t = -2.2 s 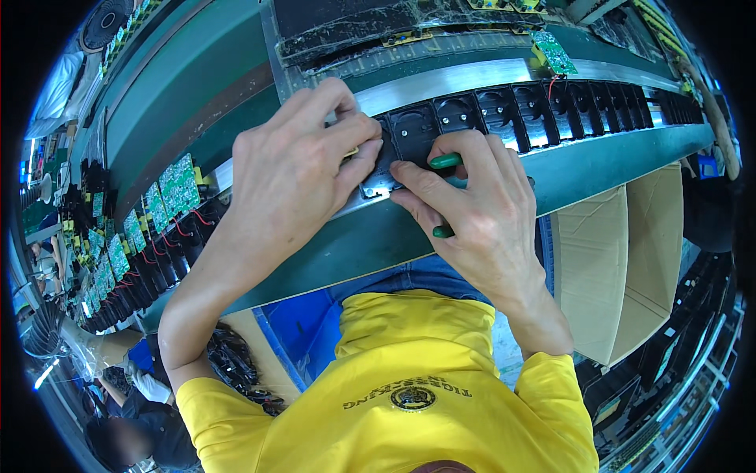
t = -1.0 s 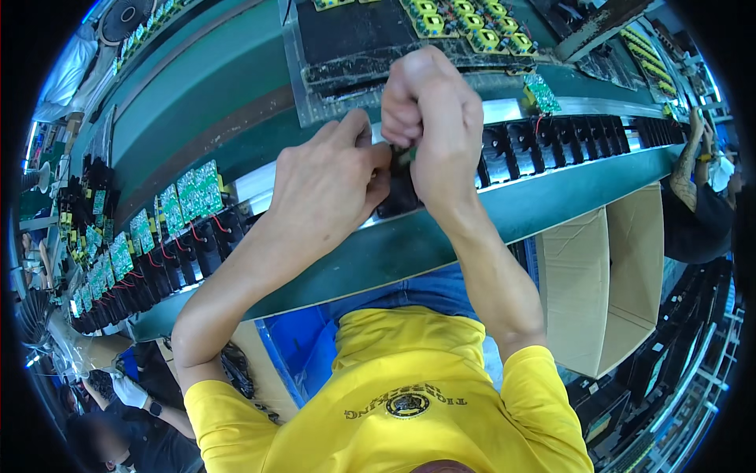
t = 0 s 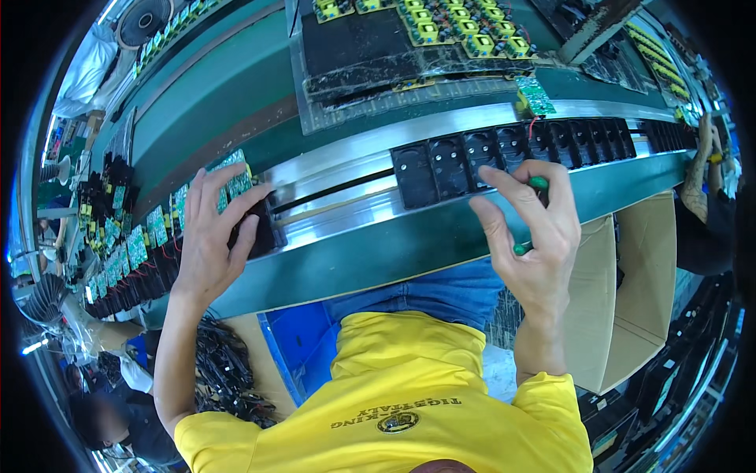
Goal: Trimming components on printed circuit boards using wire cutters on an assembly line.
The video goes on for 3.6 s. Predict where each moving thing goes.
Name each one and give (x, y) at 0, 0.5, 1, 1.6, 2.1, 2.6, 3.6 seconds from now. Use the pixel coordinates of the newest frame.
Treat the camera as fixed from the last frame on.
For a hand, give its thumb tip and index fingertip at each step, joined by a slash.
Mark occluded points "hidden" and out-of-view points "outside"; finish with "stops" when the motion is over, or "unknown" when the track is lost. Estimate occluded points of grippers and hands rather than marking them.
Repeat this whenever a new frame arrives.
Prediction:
green-handled wire cutters: (532, 213) (561, 217) (555, 210) (562, 216) (567, 150) (552, 176) (544, 185)
black plastic casing: (259, 227) hidden hidden hidden hidden (246, 236) (246, 236)
green circuit board with wires: hidden hidden hidden outside (450, 176) (433, 196) (403, 188)
left hand: (249, 212)/(260, 186) (435, 42)/(414, 24) (440, 37)/(414, 27) outside (479, 120)/(481, 129) (465, 133)/(473, 157) (456, 152)/(456, 155)
right hand: (479, 203)/(483, 173) (513, 211)/(521, 185) (510, 207)/(518, 180) (518, 213)/(527, 187) (506, 139)/(508, 103) (509, 141)/(498, 120) (478, 168)/(481, 148)

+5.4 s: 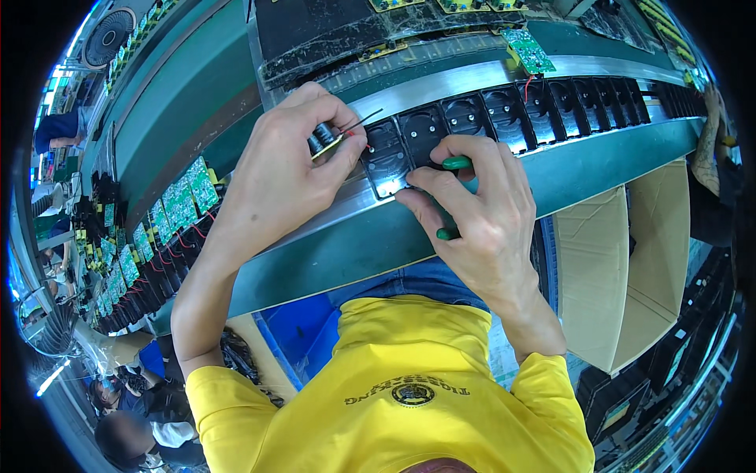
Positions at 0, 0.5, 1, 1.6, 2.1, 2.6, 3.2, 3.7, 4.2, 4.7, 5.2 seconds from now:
green-handled wire cutters: (452, 189) (453, 189) (454, 189) (461, 241) (408, 105) (361, 96) (312, 70) (293, 60) stops
red-handled wire cutters: hidden hidden hidden hidden hidden hidden (267, 455) (275, 459) (282, 462) (188, 391) (338, 252)
green circuit board with wires: (325, 142) (328, 145) (330, 145) (327, 149) (320, 154) (313, 159) (216, 448) outside (289, 440) (264, 449) (265, 283)
black plastic casing: (386, 157) (386, 157) (386, 157) (386, 157) (386, 157) (352, 172) (197, 427) (277, 460) (270, 434) (248, 442) (290, 283)
left hand: (351, 143)/(346, 141) (352, 145)/(344, 143) (348, 144)/(342, 142) (340, 153)/(348, 146) (331, 148)/(354, 148) (302, 160)/(321, 157) (206, 438)/(205, 432) (267, 468)/(268, 465) (270, 440)/(274, 439) (242, 453)/(237, 445) (271, 247)/(270, 216)

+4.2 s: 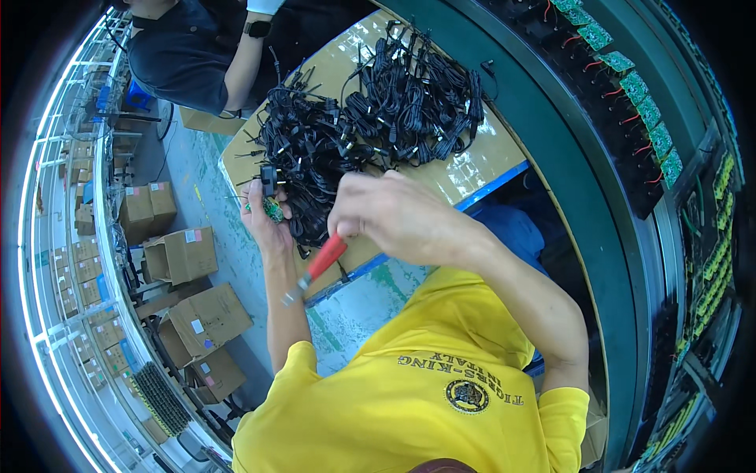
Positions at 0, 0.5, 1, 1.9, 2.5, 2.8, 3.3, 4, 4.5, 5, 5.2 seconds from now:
red-handled wire cutters: (321, 260) (620, 171) hidden (727, 301) (714, 285) (709, 278) (718, 227) (721, 181) (733, 184) (730, 192) (723, 198)
green circuit board with wires: (270, 209) (270, 194) (640, 245) (682, 219) (672, 234) (675, 238) (677, 191) hidden hidden (700, 130) (700, 141)
black plastic casing: (269, 181) (274, 164) (654, 287) (702, 241) (693, 249) (696, 247) (704, 195) (712, 155) hidden (726, 165) (723, 173)
left hand: (256, 184)/(259, 186) (247, 161)/(250, 146) (663, 257)/(664, 242) (683, 260)/(701, 202) (671, 264)/(697, 218) (676, 266)/(699, 218) (685, 208)/(705, 172) (698, 173)/(714, 137) unknown
right hand: (351, 225)/(345, 222) (523, 191)/(522, 139) (694, 368)/(711, 348) (682, 294)/(702, 273) (670, 284)/(693, 268) (666, 277)/(687, 265) (674, 228)/(684, 215) (688, 189)/(693, 185) (697, 189)/(705, 184) (704, 189)/(711, 188) (687, 198)/(692, 198)

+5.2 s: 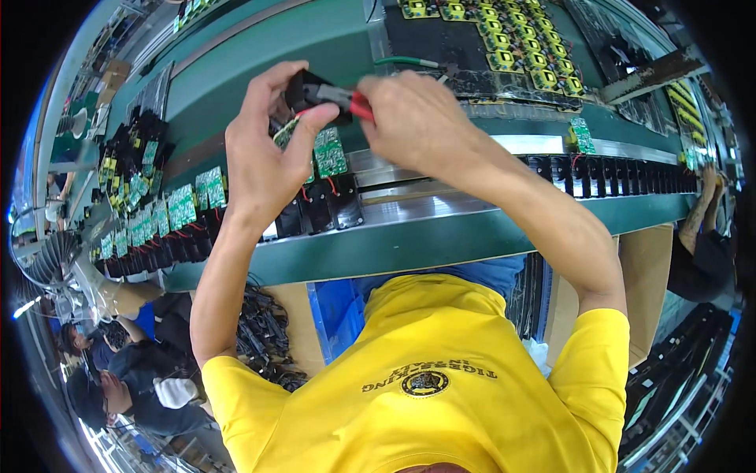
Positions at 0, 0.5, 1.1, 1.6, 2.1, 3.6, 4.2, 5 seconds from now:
green-handled wire cutters: (408, 63) (408, 63) (408, 63) (408, 63) (408, 63) (408, 63) (408, 63) (550, 141)
red-handled wire cutters: (348, 102) (354, 111) (365, 106) (348, 42) (313, 69) hidden hidden hidden
green circuit board with wires: (285, 130) (292, 137) (311, 135) (226, 189) (226, 254) (300, 437) hidden hidden
black plastic casing: (317, 97) (326, 98) (322, 97) (252, 132) (253, 199) (307, 409) hidden hidden
left hand: (325, 117)/(306, 77) (338, 120)/(315, 69) (331, 111)/(319, 65) (229, 151)/(223, 109) (216, 229)/(246, 157) (298, 421)/(271, 381) unknown
right hand: (376, 119)/(380, 108) (376, 137)/(383, 129) (361, 125)/(372, 123) (344, 48)/(356, 53) (325, 95)/(329, 65) (335, 410)/(318, 402) (408, 301)/(398, 291) (375, 114)/(374, 64)

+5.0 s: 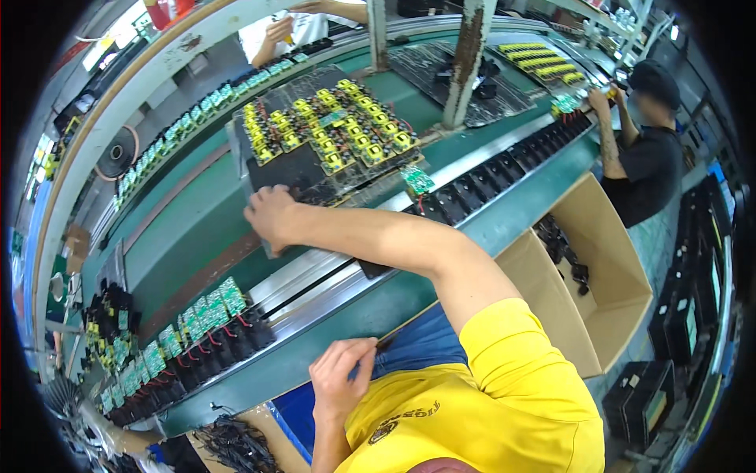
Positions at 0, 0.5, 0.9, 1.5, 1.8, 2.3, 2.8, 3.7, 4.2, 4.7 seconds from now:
green-handled wire cutters: (362, 218) (465, 220) (548, 168) (540, 164) (513, 176) (429, 256) (439, 245) (407, 257) (405, 259) (391, 275)
green circuit board with wires: (333, 118) (333, 118) (331, 119) (322, 241) (345, 280) (363, 310) (332, 296) (338, 304) (344, 308) (367, 330)
row of black plastic casings: (478, 187) (478, 187) (472, 200) (473, 209) (450, 217) (427, 224) stops
left hand: (376, 351)/(379, 345) (309, 172)/(308, 159) (331, 125)/(324, 122) (330, 261)/(316, 221) (361, 298)/(342, 256) (393, 292)/(391, 279) (358, 280)/(355, 271) (370, 282)/(362, 274) (378, 289)/(369, 282) (381, 293)/(387, 295)
right hand: (275, 252)/(260, 212) (474, 193)/(447, 186) (535, 168)/(538, 154) (525, 158)/(529, 146) (506, 175)/(512, 157) (390, 263)/(383, 253) (403, 241)/(405, 229) (508, 191)/(471, 181) (495, 192)/(471, 202) (508, 216)/(487, 250)

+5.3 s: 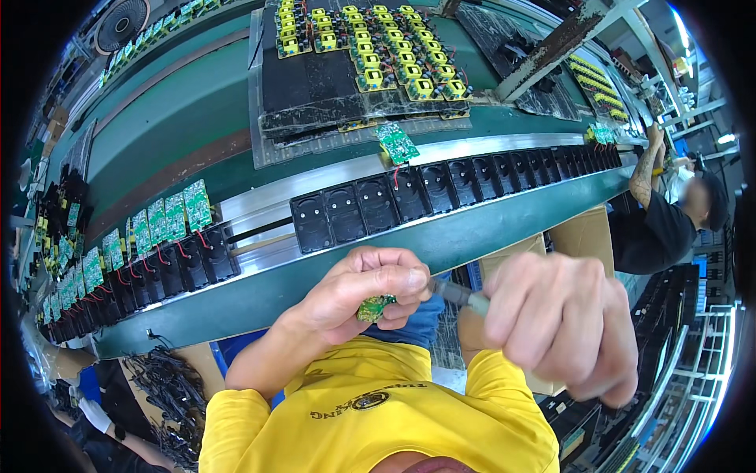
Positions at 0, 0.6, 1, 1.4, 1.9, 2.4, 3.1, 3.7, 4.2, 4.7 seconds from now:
green-handled wire cutters: (475, 302) (483, 246) (483, 254) (472, 296) (522, 261) (455, 241) (362, 250) (363, 252) (364, 251) (383, 222)
green circuit board with wires: (374, 307) (362, 275) (372, 280) (387, 301) (370, 290) (364, 283) (260, 204) (262, 204) (267, 205) (261, 221)
left hand: (417, 273)/(422, 289) (408, 265)/(407, 251) (413, 268)/(413, 254) (426, 272)/(430, 282) (408, 251)/(418, 261) (374, 227)/(396, 238) (284, 209)/(281, 207) (283, 210)/(281, 206) (283, 213)/(282, 208) (279, 217)/(287, 215)
right hand: (594, 413)/(561, 400) (582, 212)/(573, 211) (585, 217)/(569, 232) (620, 373)/(568, 374) (633, 306)/(614, 273) (403, 250)/(402, 220) (338, 247)/(337, 232) (335, 248)/(336, 235) (336, 247)/(335, 236) (368, 186)/(337, 152)

